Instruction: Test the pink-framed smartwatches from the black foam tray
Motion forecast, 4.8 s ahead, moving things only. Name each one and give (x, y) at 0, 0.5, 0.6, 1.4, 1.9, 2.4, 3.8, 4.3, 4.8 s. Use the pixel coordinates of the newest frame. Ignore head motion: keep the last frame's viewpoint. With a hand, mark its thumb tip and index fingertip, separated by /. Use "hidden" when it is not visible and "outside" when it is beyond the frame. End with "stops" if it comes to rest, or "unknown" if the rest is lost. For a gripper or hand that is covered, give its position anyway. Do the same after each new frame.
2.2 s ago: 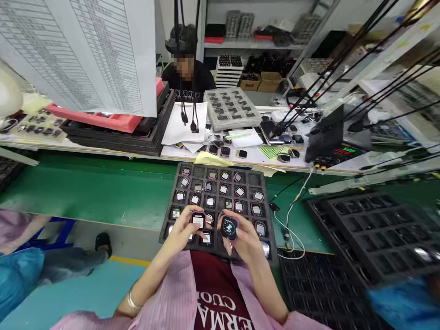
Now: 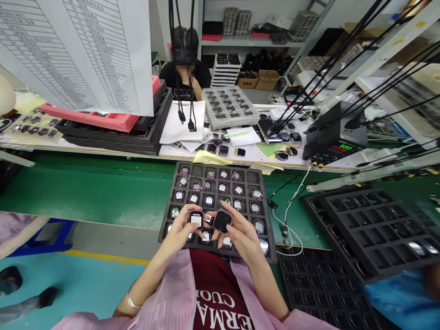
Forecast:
pink-framed smartwatch with dark dial face: (222, 221) (227, 225) (227, 226) (230, 228) (231, 229) (232, 230) (223, 225) (226, 228) (228, 229)
right hand: (227, 225)/(222, 202) (234, 227)/(223, 209) (234, 227)/(223, 209) (238, 229)/(226, 212) (238, 231)/(226, 214) (239, 230)/(226, 214) (228, 230)/(222, 206) (233, 230)/(222, 212) (234, 231)/(224, 213)

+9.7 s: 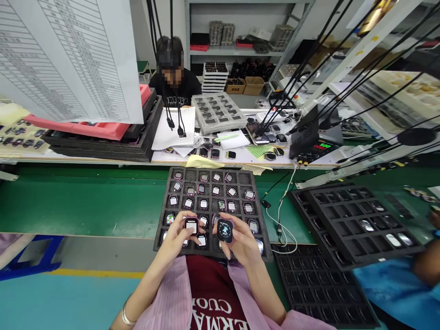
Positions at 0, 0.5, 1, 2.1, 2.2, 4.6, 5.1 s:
pink-framed smartwatch with dark dial face: (225, 230) (228, 233) (221, 227) (222, 229) (222, 228) (221, 217) (220, 223)
right hand: (232, 229)/(221, 215) (237, 232)/(224, 217) (222, 231)/(217, 207) (229, 230)/(218, 213) (229, 229)/(219, 213) (225, 213)/(215, 201) (220, 228)/(218, 203)

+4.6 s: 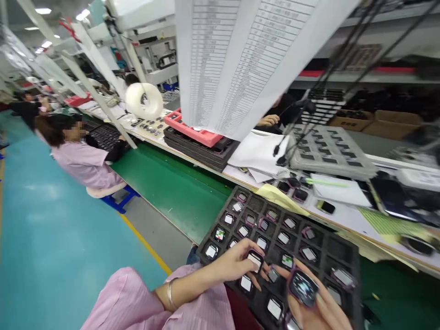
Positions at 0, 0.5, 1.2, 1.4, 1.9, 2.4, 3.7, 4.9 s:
pink-framed smartwatch with dark dial face: (302, 288) (302, 296) (306, 303) (309, 307) (308, 308) (309, 312) (320, 314) (304, 306)
left hand: (260, 269)/(260, 253) (258, 272)/(260, 261) stops
right hand: (313, 289)/(297, 261) (303, 304)/(304, 267) (321, 316)/(306, 281) (324, 316)/(303, 279) (323, 317)/(301, 280) (326, 320)/(303, 283) (336, 324)/(313, 284) (313, 316)/(304, 283)

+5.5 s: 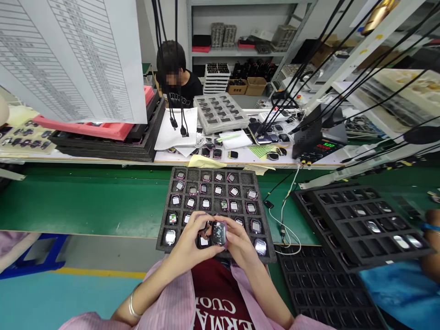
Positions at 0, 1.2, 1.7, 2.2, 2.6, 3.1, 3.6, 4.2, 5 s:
left hand: (220, 246)/(217, 221) (222, 250)/(217, 225) (221, 250)/(216, 225) (220, 249)/(215, 225) (217, 244)/(211, 217) (200, 226)/(193, 205) (197, 220)/(193, 206) (196, 220)/(193, 207) (196, 224)/(194, 208)

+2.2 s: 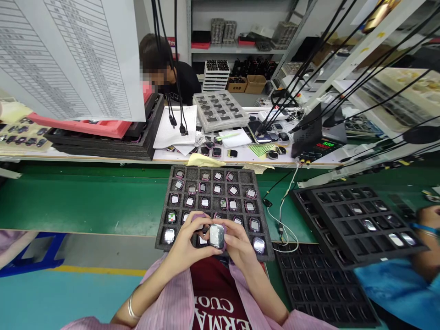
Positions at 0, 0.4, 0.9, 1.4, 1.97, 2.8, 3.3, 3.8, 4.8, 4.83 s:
pink-framed smartwatch with dark dial face: (217, 236) (216, 231) (218, 232) (218, 232) (220, 229) (222, 230) (223, 232) (226, 233) (220, 228) (220, 228)
left hand: (219, 249)/(215, 225) (216, 244)/(211, 216) (200, 226)/(192, 204) (196, 220)/(192, 206) stops
right hand: (225, 236)/(216, 221) (222, 228)/(213, 212) (224, 229)/(216, 211) (224, 235)/(218, 218) (226, 231)/(219, 213) (229, 233)/(220, 217) (230, 232)/(221, 216) (233, 235)/(224, 218) (221, 231)/(215, 207) (221, 231)/(215, 207)

